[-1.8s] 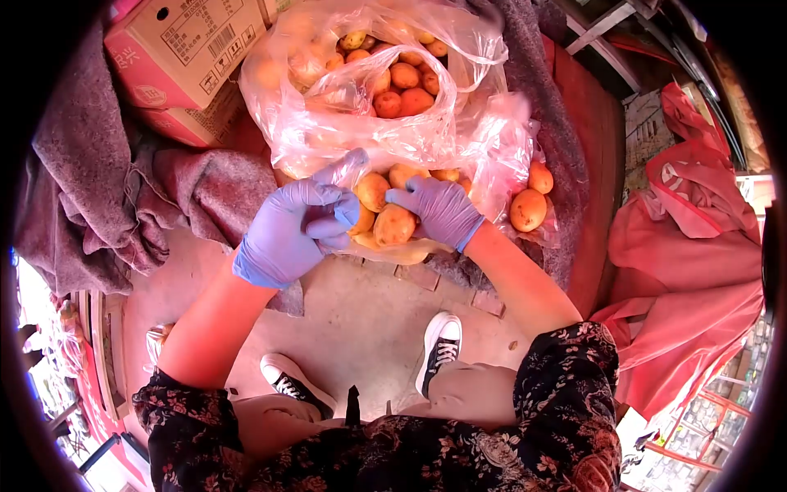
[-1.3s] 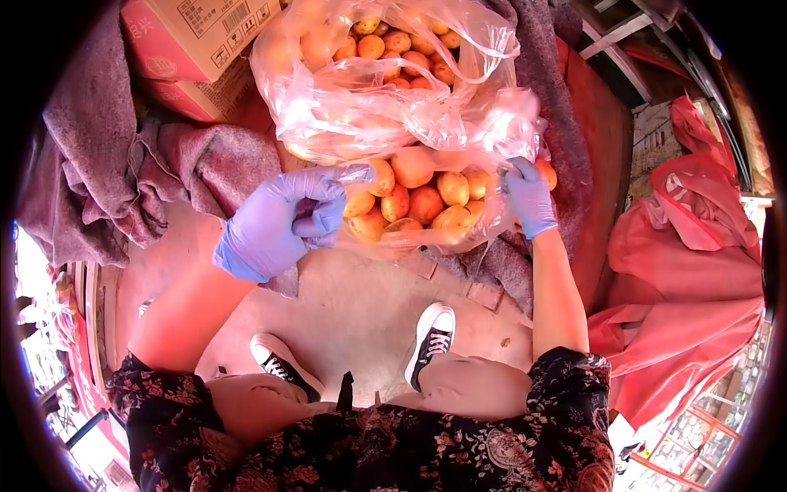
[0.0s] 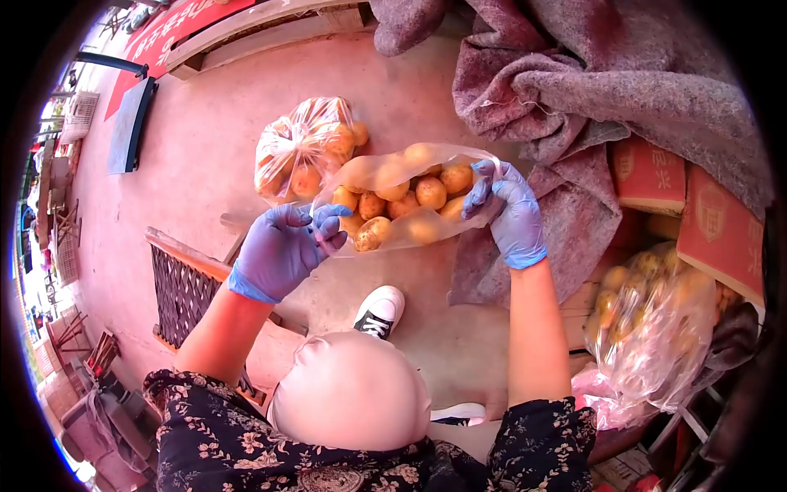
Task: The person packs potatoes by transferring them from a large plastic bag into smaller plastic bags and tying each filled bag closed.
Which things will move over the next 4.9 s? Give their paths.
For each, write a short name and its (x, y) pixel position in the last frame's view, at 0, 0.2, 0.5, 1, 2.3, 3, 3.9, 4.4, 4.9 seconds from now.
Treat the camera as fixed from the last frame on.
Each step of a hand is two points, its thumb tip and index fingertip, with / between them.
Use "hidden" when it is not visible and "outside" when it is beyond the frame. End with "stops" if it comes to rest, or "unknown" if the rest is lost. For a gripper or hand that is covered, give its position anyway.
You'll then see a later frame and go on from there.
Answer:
small clear plastic bag: (403, 199) (412, 199) (411, 197) (413, 203) (419, 199) (452, 212) (608, 459) stops
small clear plastic bag: hidden hidden hidden hidden hidden hidden (598, 402) (602, 408) (610, 415)
stack of empty plastic bags: (605, 400) (605, 400) (605, 400) (605, 400) (605, 400) (605, 400) (605, 400) (605, 412) (593, 439)
left hand: (307, 216)/(336, 199) (343, 241)/(371, 227) (458, 227)/(450, 255) (380, 188)/(389, 193) (391, 187)/(394, 190) (407, 176)/(412, 166) (583, 417)/(586, 412) (567, 427)/(581, 418) (624, 420)/(627, 417)
right hand: (494, 187)/(482, 173) (485, 194)/(466, 175) (407, 245)/(400, 244) (460, 198)/(462, 207) (458, 197)/(449, 205) (489, 239)/(475, 237) (579, 409)/(582, 410) (591, 442)/(590, 445) (596, 449)/(603, 448)

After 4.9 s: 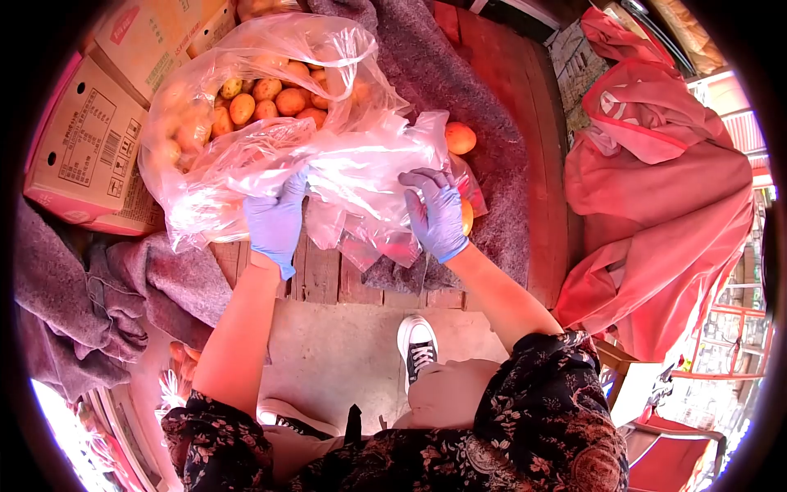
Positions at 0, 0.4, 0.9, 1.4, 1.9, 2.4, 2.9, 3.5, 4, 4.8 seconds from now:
small clear plastic bag: (357, 172) (269, 184) (249, 215) (194, 212) (154, 249) (160, 249) (174, 259) (183, 250) (157, 258) (225, 256)
stack of empty plastic bags: (406, 191) (397, 199) (352, 267) (181, 333) stops
left hand: (305, 180)/(307, 171) (208, 165)/(221, 164) (132, 196)/(141, 186) (143, 231)/(139, 212) (106, 248)/(111, 224) (105, 274)/(113, 252) (96, 261)/(107, 233) (122, 241)/(131, 229) (110, 247)/(117, 229) (173, 289)/(174, 289)
right hand: (410, 191)/(407, 177) (336, 279)/(327, 151) (314, 216)/(316, 180) (297, 173)/(298, 99) (140, 235)/(155, 202) (172, 194)/(163, 145) (204, 154)/(156, 204) (163, 223)/(166, 226) (157, 258)/(164, 249) (232, 211)/(237, 212)

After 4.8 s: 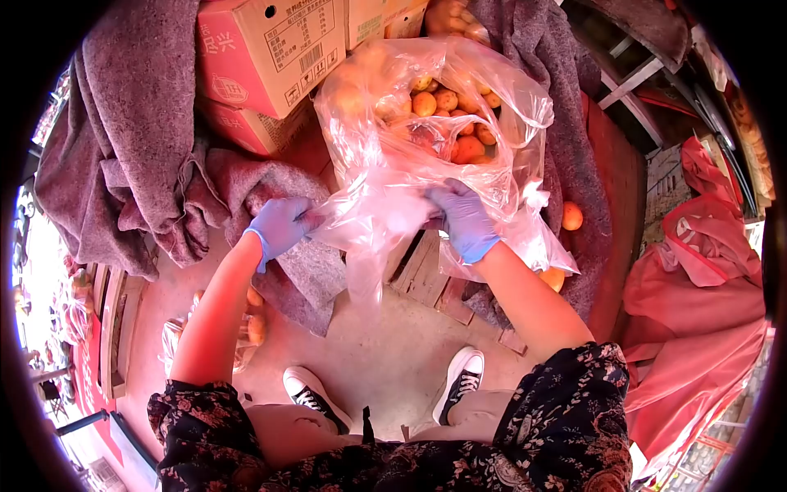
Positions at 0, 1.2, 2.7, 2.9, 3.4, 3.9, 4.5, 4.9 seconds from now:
small clear plastic bag: (375, 219) (428, 236) (404, 264) (399, 274) (401, 259) (433, 252) (430, 248) (418, 247)
pair of potatoes: hidden hidden (478, 141) (538, 135) (447, 254) (450, 245) (444, 240) (437, 239)
left hand: (315, 219)/(310, 220) (414, 210)/(432, 190) (356, 239)/(357, 237) (357, 238)/(359, 242) (360, 239)/(373, 243) (398, 238)/(408, 238) (404, 231)/(415, 237) (396, 231)/(405, 238)
right hand: (431, 187)/(433, 190) (436, 192)/(436, 187) (500, 122)/(492, 115) (560, 124)/(510, 109) (452, 231)/(445, 233) (503, 162)/(499, 158) (454, 109)/(449, 112) (375, 140)/(383, 142)

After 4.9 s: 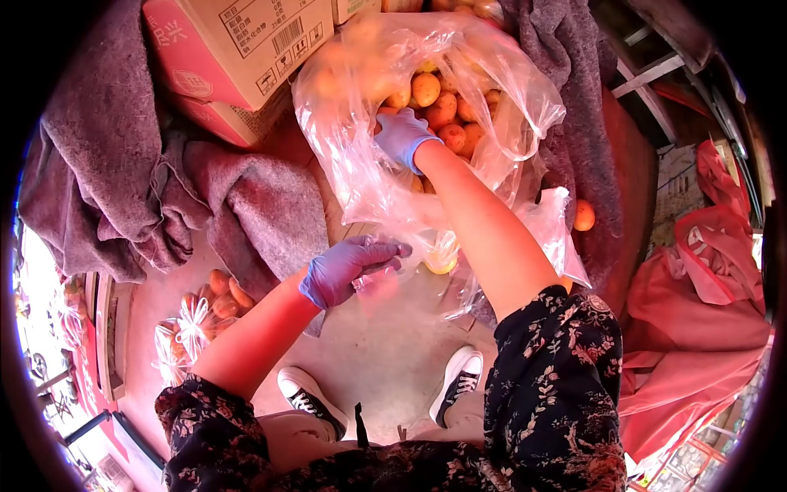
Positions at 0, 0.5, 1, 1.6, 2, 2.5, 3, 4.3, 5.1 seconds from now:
small clear plastic bag: (418, 264) (410, 270) (420, 283) (415, 298) (443, 272) (461, 255) (450, 259) (428, 311) (366, 314)
pair of potatoes: hidden (507, 128) (402, 261) (397, 250) hidden hidden hidden hidden hidden
handful of potatoes: hidden hidden hidden hidden hidden hidden (453, 176) (402, 240) (358, 313)
left hand: (393, 247)/(404, 252) (374, 254)/(386, 239) (390, 268)/(392, 268) (363, 261)/(386, 275) (395, 237)/(417, 219) (437, 247)/(413, 211) (403, 259)/(414, 245) (383, 298)/(410, 259) (209, 325)/(240, 297)
right hand: (369, 132)/(378, 132) (570, 122)/(496, 99) (381, 275)/(394, 241) (384, 256)/(400, 232) (456, 189)/(463, 175) (468, 177)/(469, 165) (458, 187)/(446, 166) (391, 252)/(401, 208) (492, 329)/(481, 317)

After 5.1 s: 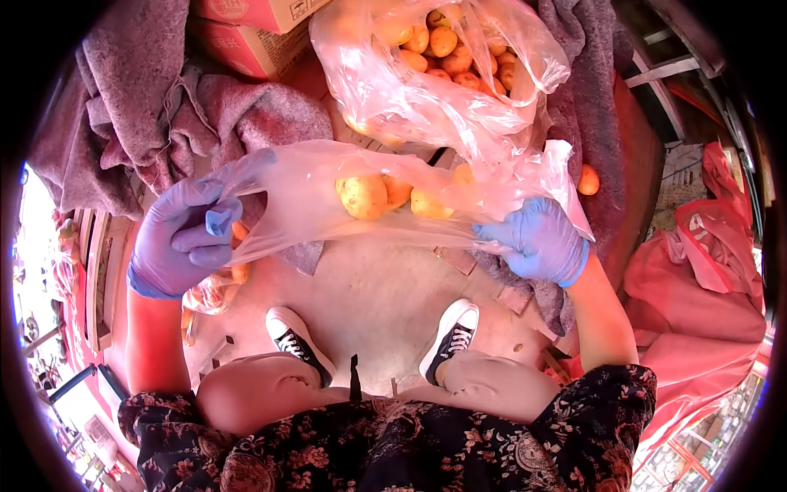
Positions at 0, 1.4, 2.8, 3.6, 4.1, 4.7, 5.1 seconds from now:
small clear plastic bag: (375, 197) (388, 257) (381, 261) (368, 258) (356, 269) (368, 245) (366, 239)
pair of potatoes: hidden hidden hidden (476, 84) (340, 247) hidden hidden
left hand: (208, 187)/(246, 168) (337, 241)/(355, 212) (322, 220)/(339, 206) (302, 227)/(323, 205) (295, 243)/(325, 224) (298, 218)/(326, 204) (301, 208)/(325, 203)
right hand: (500, 247)/(489, 233) (372, 159)/(380, 119) (402, 99)/(408, 99) (487, 63)/(460, 64) (346, 260)/(340, 237) (418, 77)/(442, 75) (417, 91)/(438, 84)

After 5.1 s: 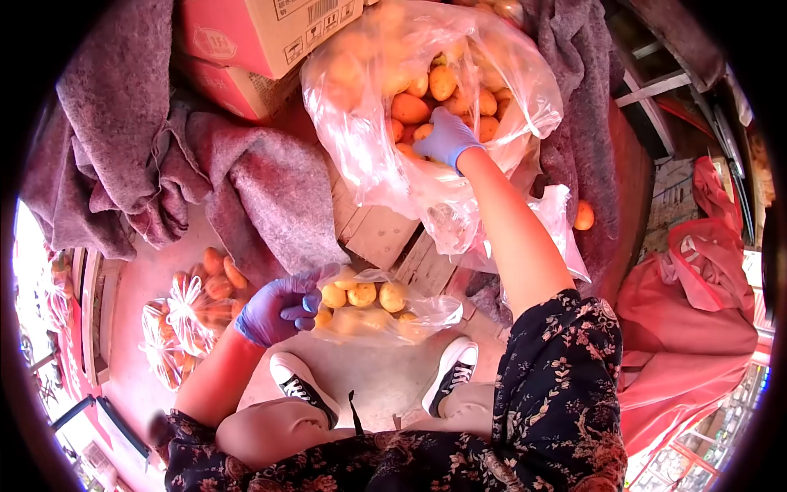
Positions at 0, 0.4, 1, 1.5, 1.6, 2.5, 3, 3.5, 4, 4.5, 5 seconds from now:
small clear plastic bag: (375, 307) (376, 309) (376, 313) (373, 318) (370, 323) (375, 313) (378, 307) (374, 310) (372, 312) (341, 322) (363, 325)
pair of potatoes: (422, 134) (423, 150) (421, 182) (463, 184) (434, 250) hidden hidden hidden hidden hidden hidden
pair of potatoes: hidden hidden hidden hidden hidden hidden (459, 148) (453, 163) (512, 142) (346, 308) hidden
left hand: (309, 280)/(331, 269) (306, 280)/(328, 272) (308, 282)/(331, 273) (304, 287)/(325, 274) (300, 289)/(323, 272) (305, 285)/(334, 274) (307, 276)/(332, 266) (304, 278)/(329, 268) (294, 290)/(318, 272) (297, 301)/(327, 285) (300, 324)/(323, 329)
right hand: (418, 141)/(438, 131) (420, 129)/(415, 127) (387, 168)/(381, 161) (518, 149)/(469, 152) (479, 195)/(422, 220) (425, 136)/(417, 135) (446, 147)/(453, 151) (442, 174)/(450, 169) (565, 132)/(514, 123) (341, 325)/(345, 287) (421, 364)/(428, 357)

